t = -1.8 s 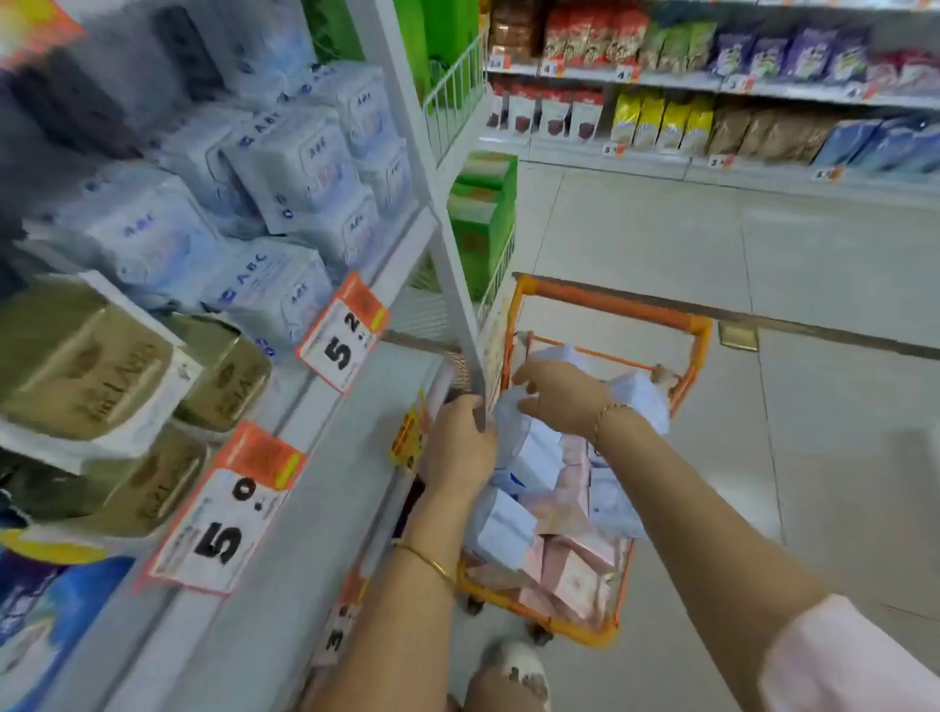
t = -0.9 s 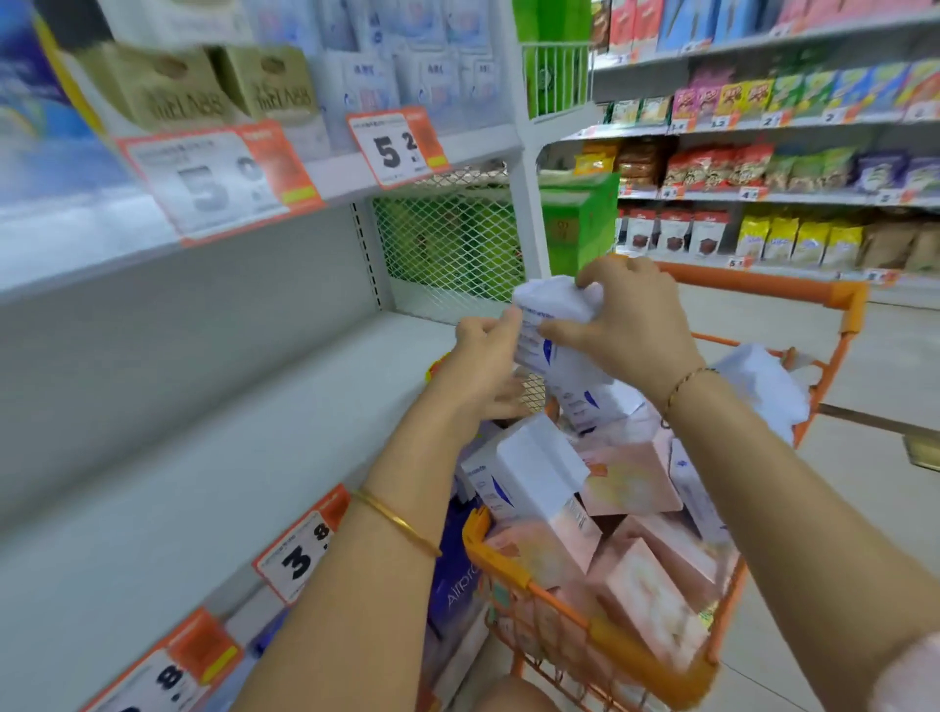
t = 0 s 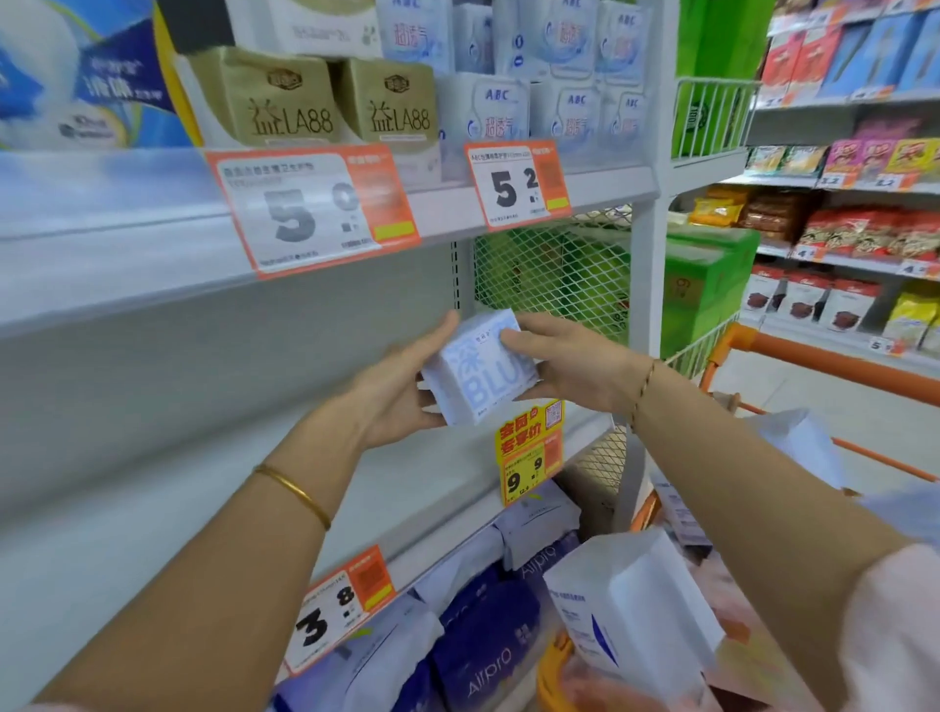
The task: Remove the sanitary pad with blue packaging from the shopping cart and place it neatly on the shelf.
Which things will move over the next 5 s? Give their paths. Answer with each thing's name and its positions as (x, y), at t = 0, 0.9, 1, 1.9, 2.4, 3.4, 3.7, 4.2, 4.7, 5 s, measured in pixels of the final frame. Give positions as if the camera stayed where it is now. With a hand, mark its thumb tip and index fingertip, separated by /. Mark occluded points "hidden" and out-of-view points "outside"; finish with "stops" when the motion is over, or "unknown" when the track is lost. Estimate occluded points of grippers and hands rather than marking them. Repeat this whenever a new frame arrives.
light blue sanitary pad pack: (479, 367) (492, 415) (493, 419) (487, 433) (482, 444) (490, 422) stops
light blue sanitary pad pack: (634, 611) (634, 611) (634, 611) (595, 468) (564, 388) (554, 380) (549, 383) (559, 388) stops
light blue sanitary pad pack: (679, 509) (679, 509) (679, 509) (679, 509) (679, 509) (679, 509) (679, 509) (679, 509) (720, 502) (702, 497)
left hand: (468, 326)/(474, 348) (498, 422)/(463, 392) (483, 428)/(459, 391) (587, 482)/(592, 407) (549, 375)/(533, 343) (511, 396)/(507, 367) (516, 394)/(505, 366) (517, 372)/(504, 350) (680, 478)/(676, 436) (677, 494)/(671, 457)
right hand: (498, 336)/(481, 330) (590, 394)/(578, 376) (597, 395)/(582, 377) (601, 400)/(577, 441) (574, 349)/(561, 351) (571, 393)/(556, 358) (585, 374)/(554, 367) (624, 373)/(586, 350) (712, 483)/(731, 443) (695, 498)/(727, 435)

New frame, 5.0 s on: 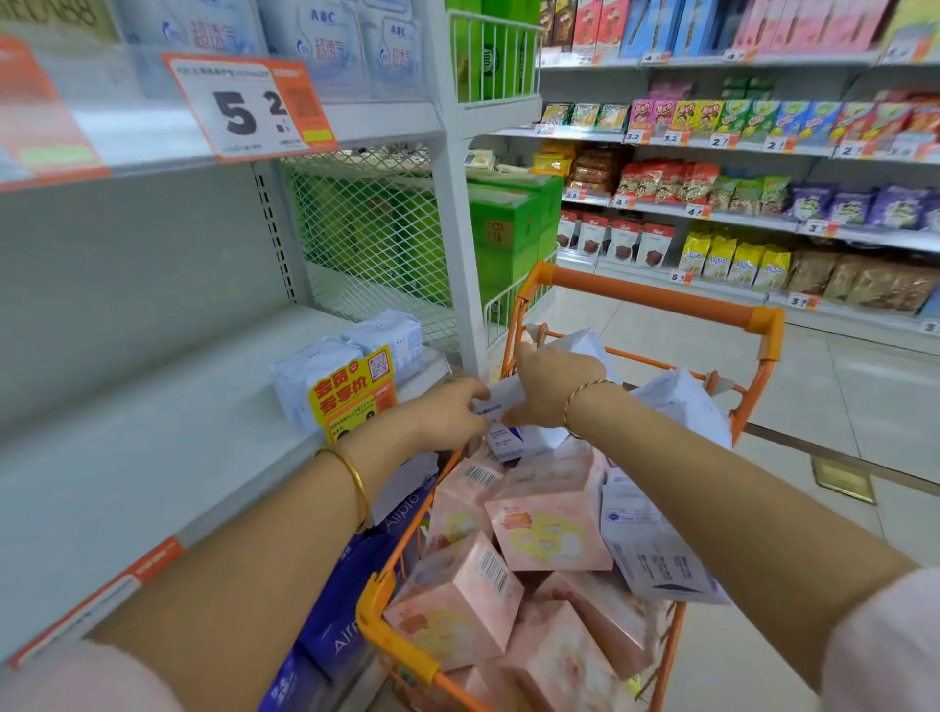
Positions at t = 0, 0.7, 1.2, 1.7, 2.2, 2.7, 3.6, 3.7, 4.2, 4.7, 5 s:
light blue sanitary pad pack: (517, 418) (510, 394) (374, 351) (265, 285) (274, 347) (283, 355) stops
light blue sanitary pad pack: (585, 354) (585, 354) (585, 354) (585, 354) (585, 354) (585, 354) (480, 339) (440, 331) (394, 303) (335, 247) (343, 291)
left hand: (487, 419)/(486, 388) (493, 403)/(470, 362) (365, 338)/(345, 315) (248, 282)/(206, 232) (279, 353)/(244, 325) (272, 323)/(242, 291) (473, 283)/(484, 320) (444, 295)/(450, 317) (376, 270)/(396, 291) (344, 246)/(310, 221) (356, 292)/(320, 269)
right hand: (502, 419)/(526, 359) (517, 335)/(505, 339) (412, 249)/(401, 253) (306, 266)/(326, 230) (369, 289)/(391, 277) (437, 283)/(435, 267) (457, 308)/(489, 290) (463, 269)/(468, 271) (407, 263)/(398, 283) (409, 267)/(424, 263) (407, 302)/(418, 302)

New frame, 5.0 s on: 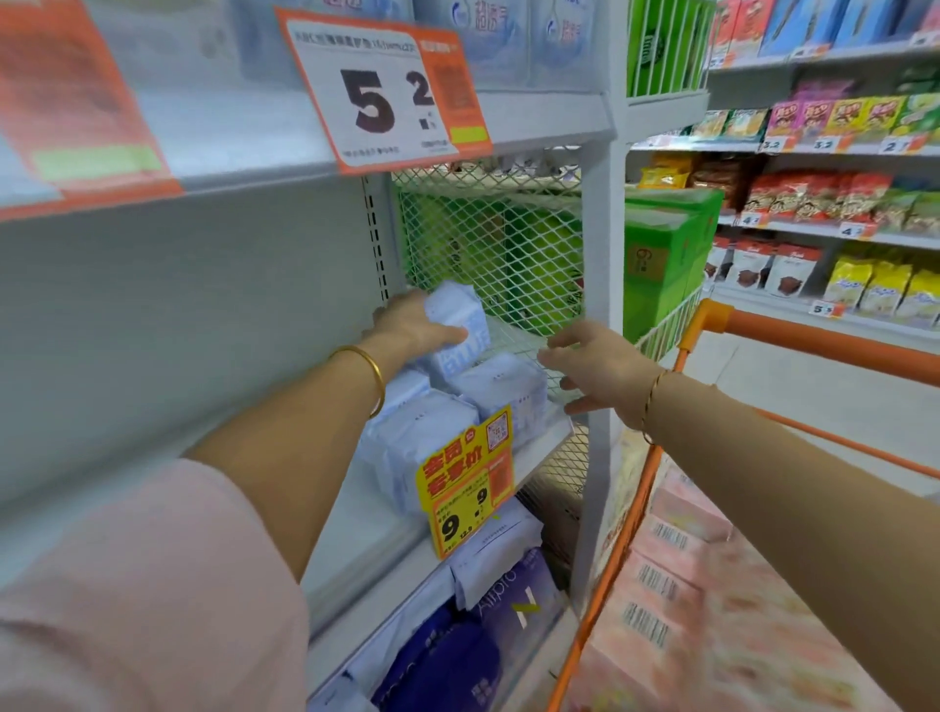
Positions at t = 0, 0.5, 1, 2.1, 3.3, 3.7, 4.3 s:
light blue sanitary pad pack: (454, 329) (462, 355) (450, 358) stops
light blue sanitary pad pack: hidden hidden hidden outside (326, 328) (319, 348) (350, 379)
left hand: (468, 330)/(427, 299) (465, 351)/(436, 329) (659, 409)/(651, 367) outside (332, 307)/(321, 288) (339, 343)/(293, 331) (334, 352)/(306, 332)
right hand: (539, 352)/(548, 350) (540, 366)/(550, 365) (747, 430)/(726, 408) outside (425, 313)/(460, 290) (467, 344)/(481, 328) (475, 353)/(483, 335)

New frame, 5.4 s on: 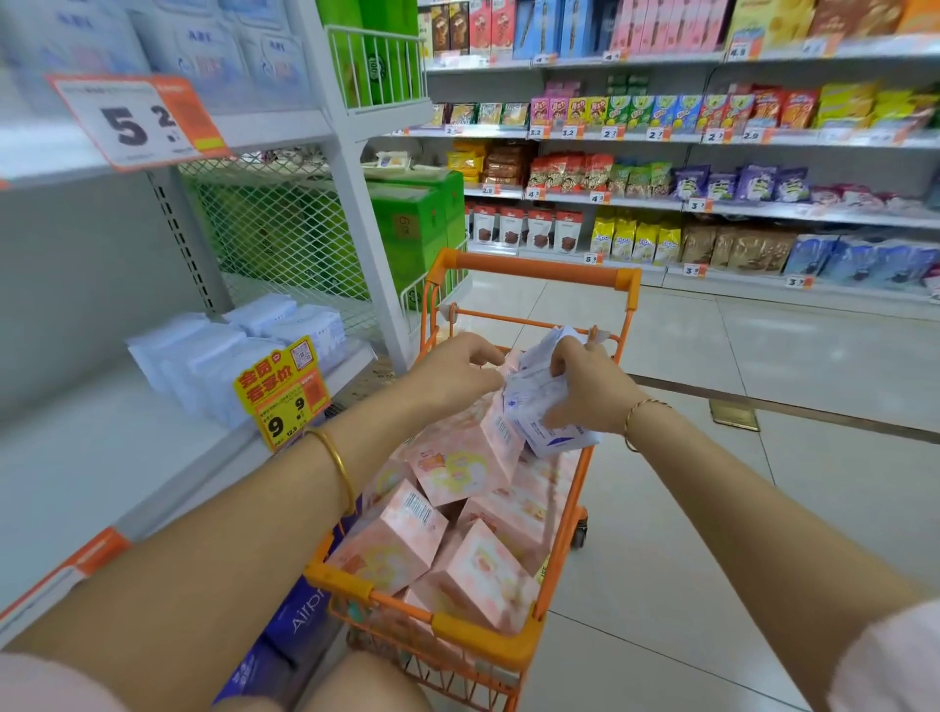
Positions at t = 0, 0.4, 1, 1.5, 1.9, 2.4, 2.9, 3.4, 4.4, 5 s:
light blue sanitary pad pack: (546, 399) (559, 349) (328, 298) (230, 247) (225, 274) (230, 289) (235, 304) stops
light blue sanitary pad pack: hidden hidden hidden hidden hidden (532, 326) (557, 366) (557, 325) (129, 278) (127, 293)
left hand: (500, 372)/(505, 355) (521, 349)/(496, 288) (287, 258)/(320, 289) (248, 240)/(226, 244) (232, 274)/(196, 260) (265, 268)/(257, 280) (477, 338)/(483, 319) (489, 338)/(498, 281) (140, 270)/(106, 267) (142, 295)/(84, 288)
right hand: (548, 424)/(557, 372) (530, 320)/(576, 293) (319, 245)/(314, 267) (252, 219)/(271, 230) (278, 264)/(303, 256) (300, 257)/(316, 234) (545, 363)/(560, 312) (544, 318)/(575, 285) (249, 277)/(255, 254) (274, 294)/(282, 269)

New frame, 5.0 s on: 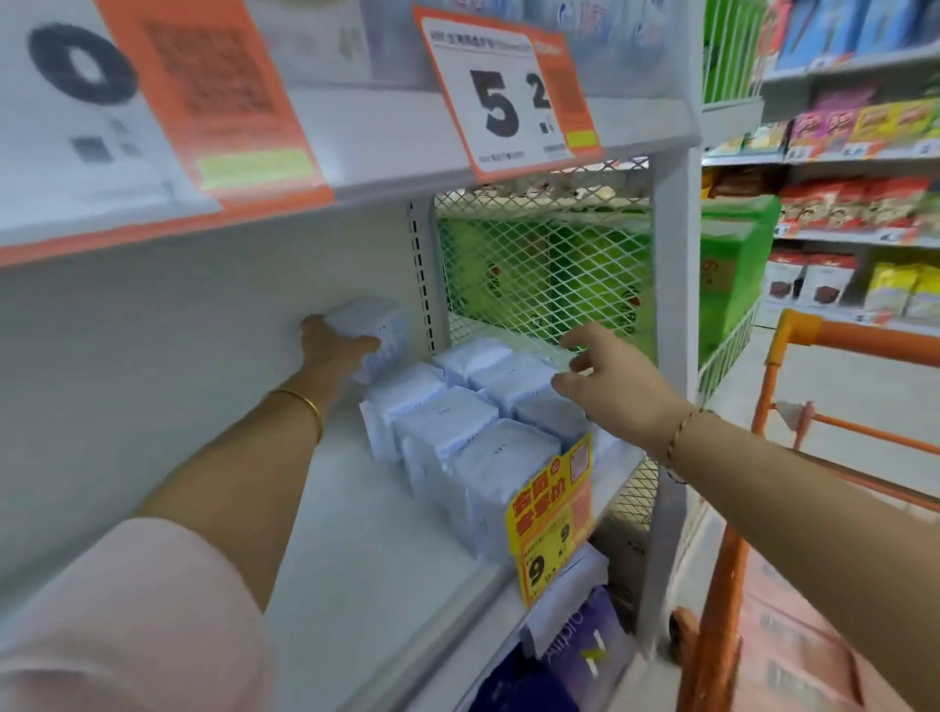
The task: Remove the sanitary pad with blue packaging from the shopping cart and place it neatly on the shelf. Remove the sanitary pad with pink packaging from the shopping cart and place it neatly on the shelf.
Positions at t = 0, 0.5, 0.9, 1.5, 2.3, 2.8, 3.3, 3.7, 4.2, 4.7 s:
light blue sanitary pad pack: (367, 335) (387, 375) (374, 399) stops
left hand: (382, 339)/(331, 326) (381, 379)/(375, 385) (489, 436)/(459, 379) outside unknown
right hand: (552, 366)/(558, 330) (537, 371)/(544, 328) (702, 484)/(672, 436) outside outside outside/(205, 628) outside/(202, 698) outside/(232, 676) outside/(356, 669) outside

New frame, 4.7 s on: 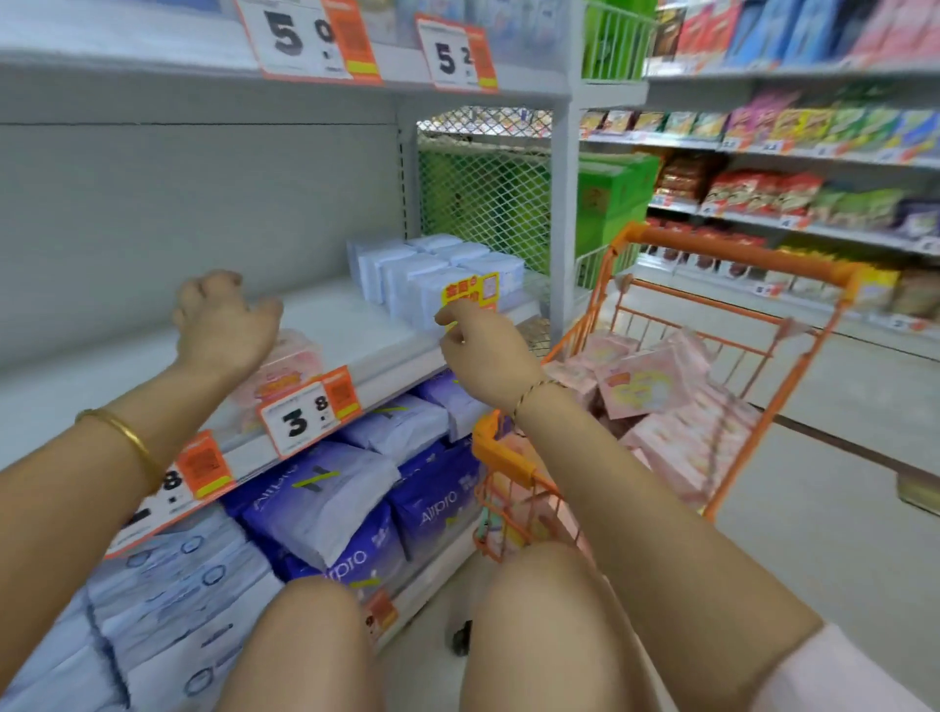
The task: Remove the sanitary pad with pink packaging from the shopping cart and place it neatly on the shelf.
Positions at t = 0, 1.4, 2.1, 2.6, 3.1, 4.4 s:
pink sanitary pad pack: hidden (369, 257) (353, 290) (334, 331) (365, 328) (365, 328)
left hand: (277, 298)/(241, 274) (373, 247)/(373, 254) (329, 286)/(323, 273) (333, 326)/(317, 313) (376, 291)/(366, 279) (540, 338)/(544, 323)
right hand: (461, 336)/(450, 311) (399, 248)/(401, 220) (366, 273)/(380, 274) (373, 303)/(382, 316) (436, 293)/(440, 276) (617, 358)/(682, 343)

